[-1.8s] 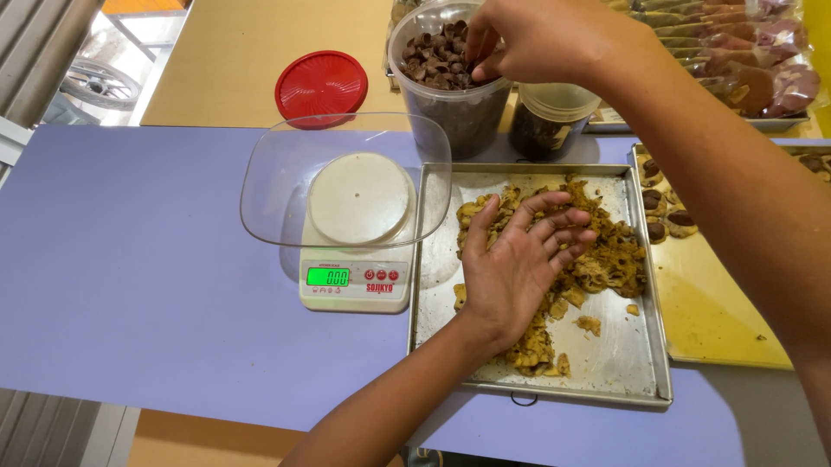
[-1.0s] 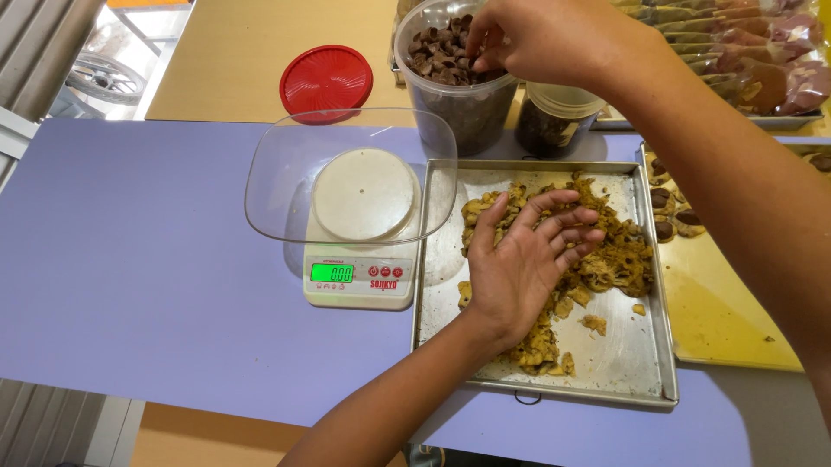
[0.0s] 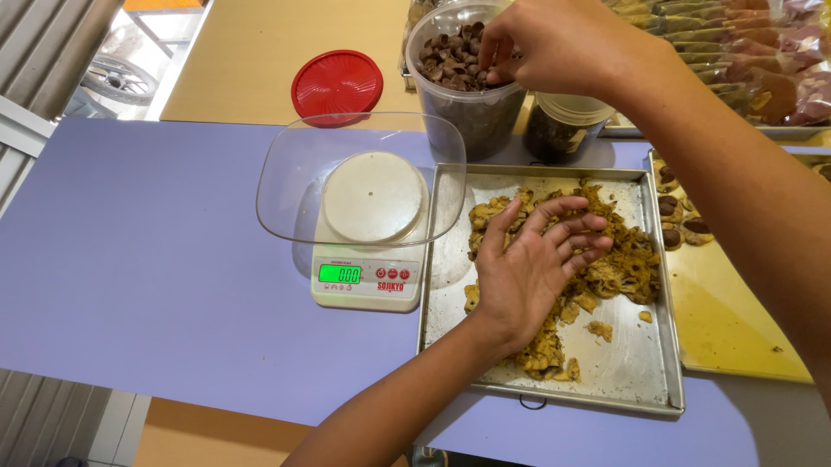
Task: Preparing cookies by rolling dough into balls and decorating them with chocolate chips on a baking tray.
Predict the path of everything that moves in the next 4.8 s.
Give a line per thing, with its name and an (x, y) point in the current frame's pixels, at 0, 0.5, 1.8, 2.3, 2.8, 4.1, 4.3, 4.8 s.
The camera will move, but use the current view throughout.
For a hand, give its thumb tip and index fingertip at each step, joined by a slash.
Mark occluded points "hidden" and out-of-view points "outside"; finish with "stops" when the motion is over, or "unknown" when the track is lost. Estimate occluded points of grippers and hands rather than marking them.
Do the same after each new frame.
chocolate cereal piece: hidden hidden (709, 86) (786, 173) outside (813, 231) (811, 227) hidden
right hand: (500, 78)/(489, 72) (490, 79)/(488, 71) (725, 100)/(725, 81) unknown

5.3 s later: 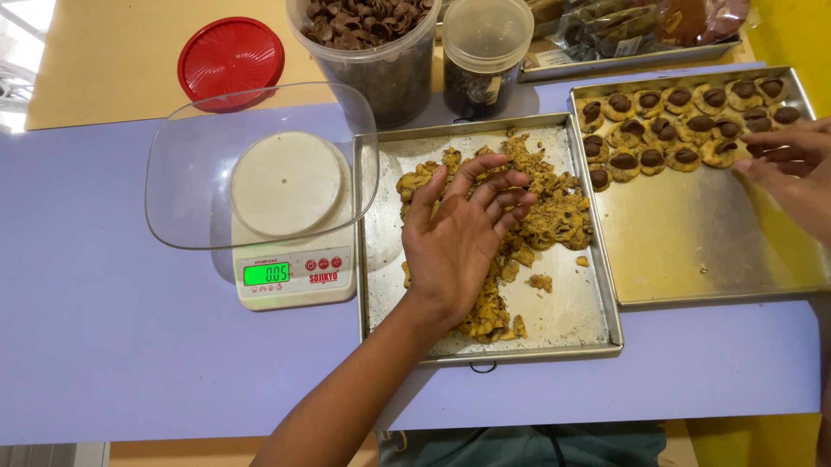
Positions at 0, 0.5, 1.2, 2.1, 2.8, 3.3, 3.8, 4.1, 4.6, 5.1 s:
chocolate cereal piece: hidden hidden (739, 147) (725, 150) (725, 150) (723, 151) (727, 152) (727, 152) (729, 154) (718, 190)
right hand: (737, 159)/(744, 137) (751, 147)/(753, 138) (746, 151)/(752, 132) (732, 147)/(733, 142) (733, 149)/(729, 136) (729, 151)/(735, 137) (781, 147)/(748, 116) (764, 143)/(740, 121) (745, 146)/(749, 133) (745, 146)/(759, 138)

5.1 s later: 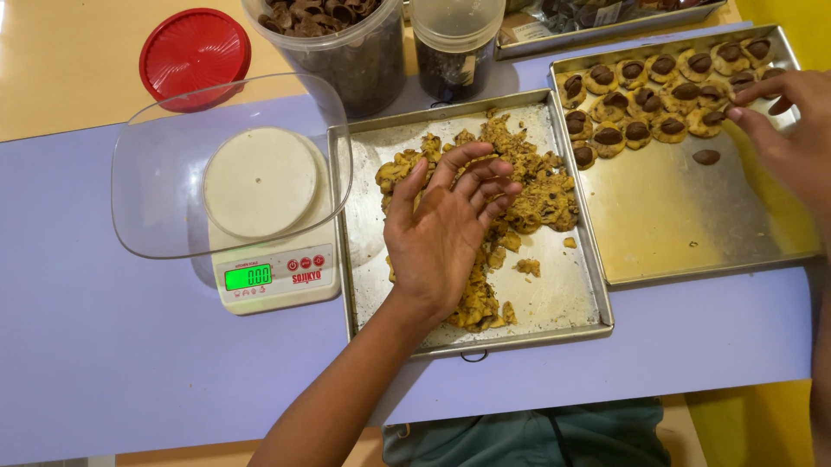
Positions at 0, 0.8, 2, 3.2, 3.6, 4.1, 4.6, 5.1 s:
chocolate cereal piece: (706, 157) (706, 157) (706, 157) (706, 157) (706, 157) (711, 156) (705, 121) (701, 122)
right hand: (732, 109)/(746, 100) (749, 81)/(757, 76) (737, 89)/(728, 68) (729, 109)/(709, 109) (707, 114)/(717, 87) (711, 164)/(724, 147) (709, 124)/(720, 116) (703, 129)/(711, 108)

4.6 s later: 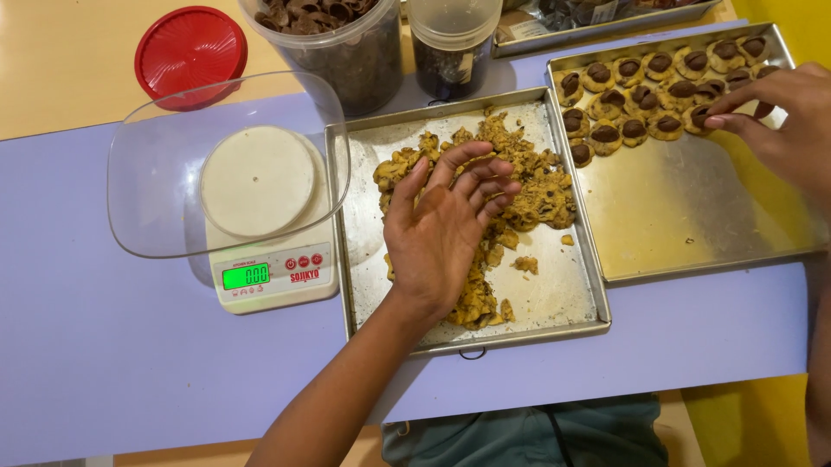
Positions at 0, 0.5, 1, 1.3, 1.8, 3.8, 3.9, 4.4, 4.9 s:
left hand: (425, 165)/(487, 153) (426, 164)/(488, 152) (424, 163)/(486, 151) (422, 165)/(483, 150) (419, 163)/(481, 148) (371, 171)/(418, 160) (367, 178)/(412, 169) (363, 179)/(407, 170) (361, 178)/(404, 167)
right hand: (705, 121)/(717, 113) (700, 126)/(707, 105) (697, 126)/(703, 107) (695, 126)/(700, 107) (733, 96)/(712, 88) (430, 13)/(452, 47) (500, 120)/(472, 117) (501, 158)/(454, 136) (479, 168)/(442, 160)

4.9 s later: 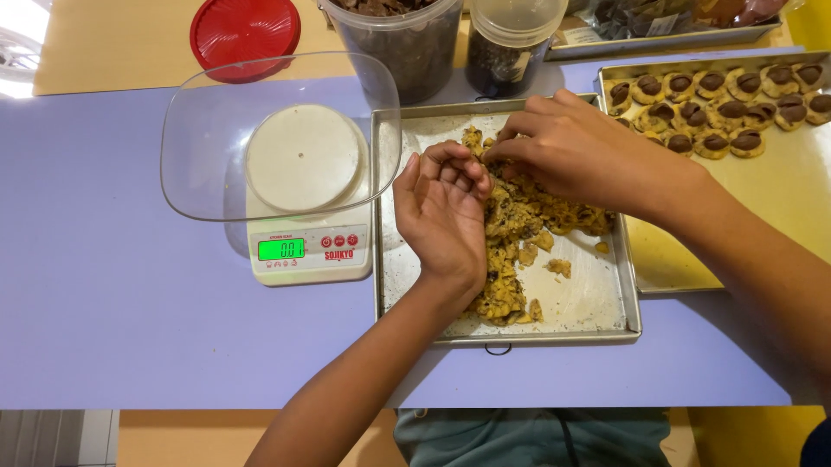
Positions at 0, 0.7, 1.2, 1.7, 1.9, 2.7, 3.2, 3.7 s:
small lump of cookie dough: hidden hidden (501, 176) (463, 206) (468, 207) (484, 210) hidden hidden
left hand: (415, 161)/(459, 155) (400, 164)/(454, 155) (396, 161)/(458, 133) (447, 133)/(498, 131) (429, 130)/(479, 123) (435, 130)/(525, 111) (459, 132)/(539, 115) (437, 134)/(534, 122)
right hand: (523, 166)/(487, 154) (526, 161)/(524, 162) (521, 171)/(500, 172) (465, 220)/(467, 201) (472, 258)/(454, 193) (502, 190)/(475, 191) (494, 186)/(488, 190) (517, 202)/(486, 189)

